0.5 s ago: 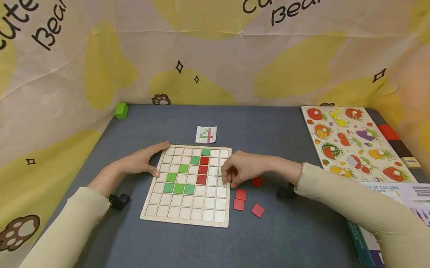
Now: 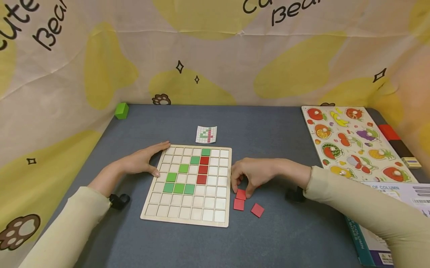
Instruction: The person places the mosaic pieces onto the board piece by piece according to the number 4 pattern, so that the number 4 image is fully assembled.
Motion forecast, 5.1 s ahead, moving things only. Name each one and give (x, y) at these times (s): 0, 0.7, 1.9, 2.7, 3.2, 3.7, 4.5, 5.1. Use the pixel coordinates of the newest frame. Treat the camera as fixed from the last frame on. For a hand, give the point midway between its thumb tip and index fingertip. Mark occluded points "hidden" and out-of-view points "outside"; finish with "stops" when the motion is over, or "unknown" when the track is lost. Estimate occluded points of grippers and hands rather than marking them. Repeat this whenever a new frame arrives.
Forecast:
red square mosaic tile: (241, 194) (219, 182) (199, 190) stops
red square mosaic tile: (257, 182) (257, 182) (257, 182) (257, 181) (241, 173) (201, 193) (197, 201) (197, 201)
right hand: (240, 197) (216, 181) (215, 178) (255, 183) (238, 173) (201, 189) (207, 193) (238, 208)

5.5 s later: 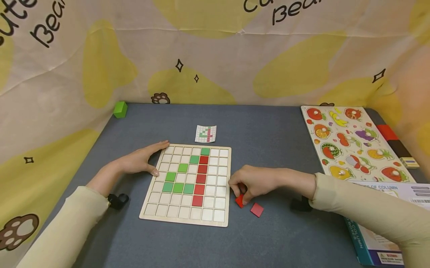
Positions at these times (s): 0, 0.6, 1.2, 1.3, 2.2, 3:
red square mosaic tile: (241, 201) (201, 201) (195, 213) stops
red square mosaic tile: (257, 210) (257, 210) (257, 210) (257, 210) (257, 210) (231, 183)
right hand: (239, 202) (201, 198) (197, 210) (197, 210) (254, 213) (230, 185)

